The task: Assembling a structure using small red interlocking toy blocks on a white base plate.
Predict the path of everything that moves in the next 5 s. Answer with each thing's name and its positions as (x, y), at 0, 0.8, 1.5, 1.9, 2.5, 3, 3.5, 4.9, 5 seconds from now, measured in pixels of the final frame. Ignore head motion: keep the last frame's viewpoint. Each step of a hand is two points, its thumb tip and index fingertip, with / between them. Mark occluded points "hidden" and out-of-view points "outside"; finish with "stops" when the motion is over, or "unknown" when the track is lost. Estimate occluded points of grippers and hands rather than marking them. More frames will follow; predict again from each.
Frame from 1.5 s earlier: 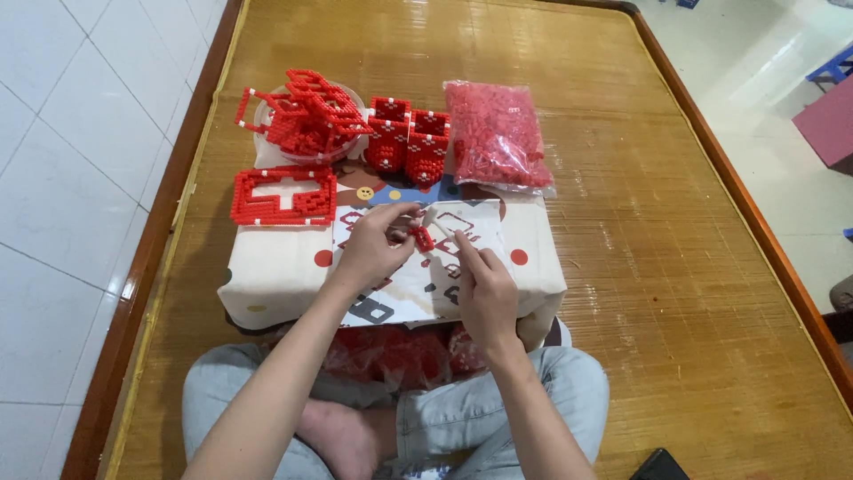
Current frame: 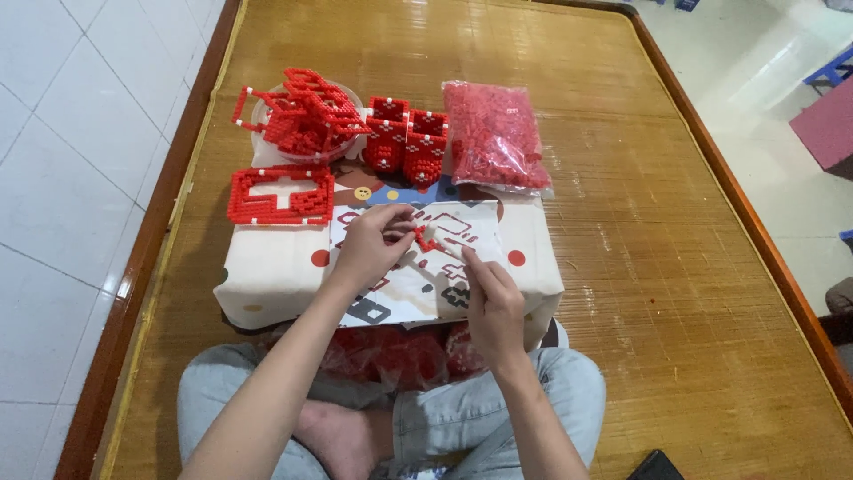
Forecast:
right hand: (468, 269)/(464, 247) (469, 275)/(464, 252) (468, 277)/(467, 254) (466, 282)/(462, 259) (466, 282)/(461, 258) (466, 285)/(461, 258) (462, 291)/(458, 265) (466, 286)/(468, 271) (470, 285)/(471, 271)

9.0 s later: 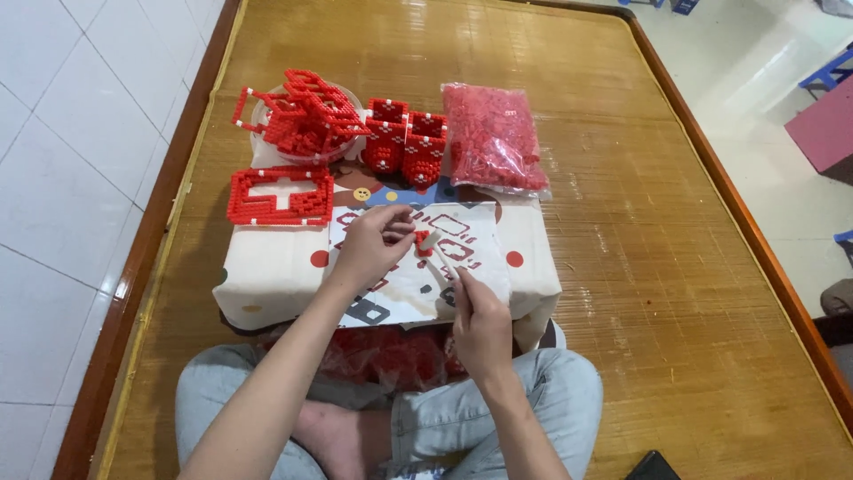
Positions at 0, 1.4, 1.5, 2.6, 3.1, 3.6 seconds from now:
small white mallet: (450, 265) (509, 243) (509, 242) (511, 244) (511, 244) hidden
small red block assembly: (424, 243) (426, 238) (426, 240) (423, 234) (405, 213) (400, 207)
left hand: (413, 238)/(412, 209) (414, 237)/(415, 215) (413, 238)/(415, 217) (421, 244)/(420, 220) (399, 219)/(403, 202) (392, 212)/(399, 201)
right hand: (457, 283)/(455, 269) (512, 253)/(516, 243) (508, 251)/(513, 242) (427, 246)/(420, 222) (456, 221)/(480, 194) (468, 212)/(480, 198)

